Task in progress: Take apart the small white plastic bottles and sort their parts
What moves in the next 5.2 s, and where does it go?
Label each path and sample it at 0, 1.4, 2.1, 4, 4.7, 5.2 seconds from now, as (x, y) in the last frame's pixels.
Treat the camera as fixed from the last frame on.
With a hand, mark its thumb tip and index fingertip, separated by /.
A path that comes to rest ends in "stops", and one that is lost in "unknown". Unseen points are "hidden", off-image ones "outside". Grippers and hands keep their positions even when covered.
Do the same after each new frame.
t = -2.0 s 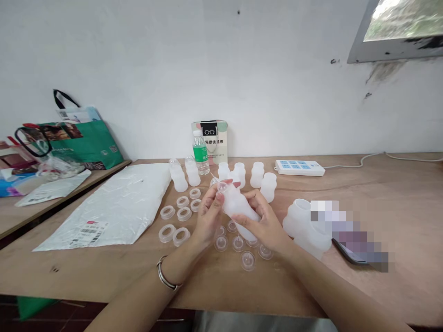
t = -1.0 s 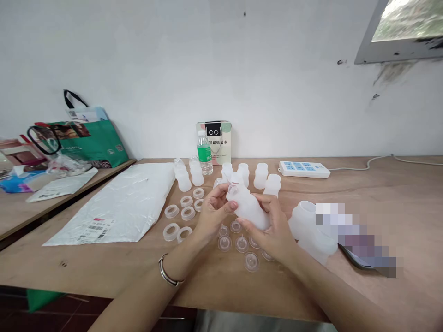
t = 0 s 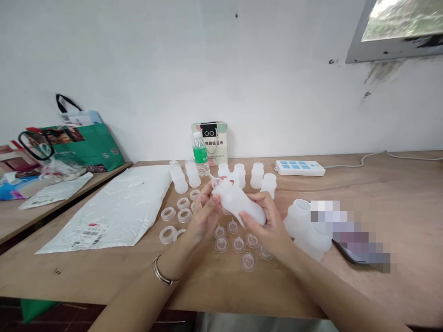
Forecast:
white plastic baby bottle: (239, 204) (259, 207) (245, 227) hidden (205, 174) (205, 172)
clear dome bottle cap: hidden (216, 187) (199, 173) hidden (203, 164) (203, 163)
left hand: (220, 193)/(224, 180) (216, 189)/(217, 188) (203, 175)/(195, 165) unknown
right hand: (240, 212)/(246, 202) (250, 211)/(246, 190) (232, 214)/(229, 207) (253, 213)/(260, 191) (251, 204)/(253, 194) (254, 201)/(255, 193)

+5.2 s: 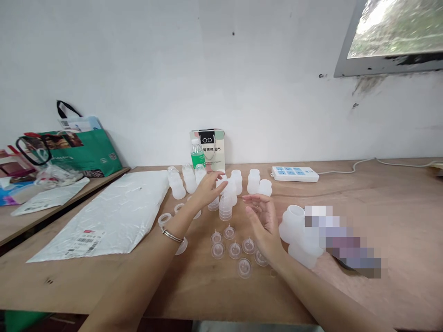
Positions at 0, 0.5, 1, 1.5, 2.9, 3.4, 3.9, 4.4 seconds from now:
translucent screw ring: (181, 246) (181, 246) (181, 246) (186, 233) (230, 207) (229, 210) (232, 211) (240, 213)
clear silicone nipple: (235, 249) (235, 249) (235, 249) (235, 248) (234, 205) (229, 208) (230, 210) (235, 213)
left hand: (226, 181)/(225, 176) (229, 193)/(225, 192) (212, 203)/(207, 204) (185, 236)/(191, 231) (232, 212)/(233, 197) (228, 213)/(232, 209) (229, 211)/(226, 213) (231, 211)/(228, 213)
right hand: (249, 207)/(250, 200) (249, 207)/(251, 198) (240, 211)/(240, 209) (238, 256)/(232, 247) (238, 214)/(234, 206) (237, 219)/(236, 213) (230, 220)/(239, 201) (231, 222)/(232, 209)

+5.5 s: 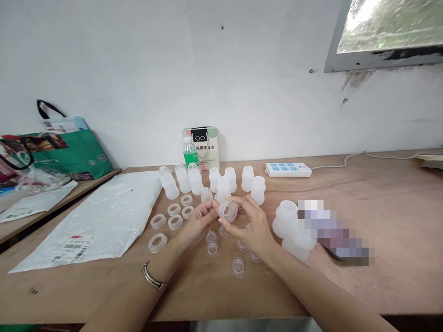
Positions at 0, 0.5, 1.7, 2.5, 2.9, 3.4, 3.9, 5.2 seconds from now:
translucent screw ring: (228, 211) (228, 216) (243, 201) (238, 198) (229, 206) (226, 209) stops
clear silicone nipple: (226, 211) (226, 215) (242, 196) (241, 195) (234, 201) (230, 204) stops
white plastic baby bottle: (224, 188) (224, 188) (226, 187) (222, 224) (211, 234) (208, 234) (211, 221) (212, 232)
left hand: (222, 209)/(218, 215) (222, 211)/(217, 217) (228, 185)/(223, 180) (227, 213)/(228, 206) (217, 209)/(225, 208) (219, 212)/(223, 202) (225, 226)/(222, 197) (225, 232)/(216, 203)
right hand: (223, 219)/(224, 205) (223, 225)/(220, 212) (236, 208)/(245, 193) (241, 196)/(243, 195) (229, 212)/(224, 200) (225, 221)/(219, 202) (231, 208)/(230, 199) (227, 214)/(230, 200)

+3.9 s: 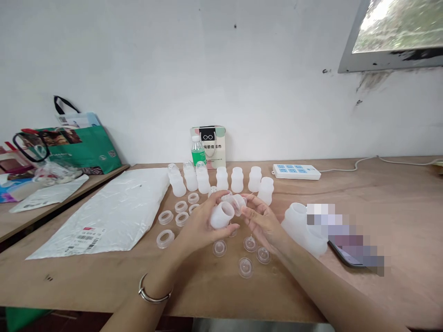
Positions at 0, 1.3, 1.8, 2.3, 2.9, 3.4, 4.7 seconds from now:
translucent screw ring: (237, 205) (236, 206) (237, 210) (235, 217) (233, 210) (234, 212) (245, 207)
clear silicone nipple: (240, 202) (240, 203) (240, 205) (238, 212) (236, 205) (237, 206) (244, 198)
white plastic baby bottle: (220, 219) (221, 231) (226, 236) (224, 247) (225, 231) (226, 230) (248, 235)
left hand: (234, 225)/(232, 196) (234, 231)/(226, 202) (241, 239)/(232, 201) (238, 247)/(240, 208) (240, 234)/(228, 200) (242, 235)/(230, 200) (229, 203)/(226, 194)
right hand: (242, 208)/(241, 199) (238, 214)/(241, 199) (238, 220)/(241, 197) (238, 226)/(239, 206) (235, 220)/(243, 196) (232, 222)/(236, 207) (238, 209)/(244, 207)

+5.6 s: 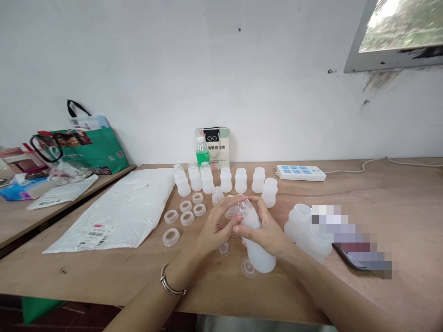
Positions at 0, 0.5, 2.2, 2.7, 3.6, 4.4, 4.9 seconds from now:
white plastic baby bottle: (257, 242) (254, 244) (239, 187) stops
clear dome bottle cap: (244, 209) (244, 207) (239, 178) stops
translucent screw ring: (199, 210) (199, 210) (199, 208) (198, 199) (235, 207) (238, 209) (240, 209)
clear silicone nipple: (253, 243) (253, 243) (253, 243) (252, 240) (241, 205) (234, 209) (235, 207)
left hand: (240, 215)/(247, 199) (243, 225)/(246, 195) (203, 219)/(202, 208) (200, 209)/(199, 207) (237, 217)/(239, 197) (233, 206)/(233, 208) (234, 205)/(230, 210)
right hand: (232, 228)/(242, 204) (235, 223)/(244, 204) (243, 254)/(247, 236) (256, 249)/(252, 247) (241, 214)/(238, 198) (234, 217)/(237, 200) (235, 218)/(240, 203)

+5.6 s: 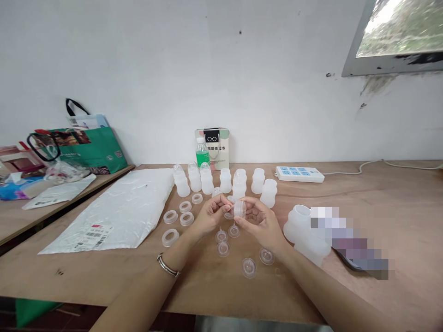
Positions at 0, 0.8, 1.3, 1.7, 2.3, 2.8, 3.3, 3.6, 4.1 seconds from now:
translucent screw ring: (239, 209) (241, 215) (245, 210) (246, 209) (248, 208) (244, 201) (247, 202) (252, 206) (251, 206)
clear silicone nipple: (236, 208) (236, 213) (243, 207) (245, 205) (247, 204) (248, 197) (251, 197) (258, 202) (256, 200)
white plastic baby bottle: (226, 181) (226, 181) (225, 181) (221, 160) (216, 200) (226, 225) (232, 225) (235, 225) (237, 231)
left hand: (234, 206)/(229, 210) (230, 210)/(229, 210) (230, 170)/(228, 165) (228, 159)/(221, 148) (225, 198)/(225, 180) (240, 219)/(236, 212) (243, 216)/(236, 206) (249, 228)/(238, 210) (250, 221)/(238, 209)
right hand: (236, 218)/(238, 204) (236, 223)/(240, 209) (240, 218)/(245, 198) (240, 217)/(246, 202) (244, 213)/(244, 201) (249, 204)/(248, 201) (247, 206)/(245, 197) (243, 208)/(248, 199) (250, 207)/(241, 198)

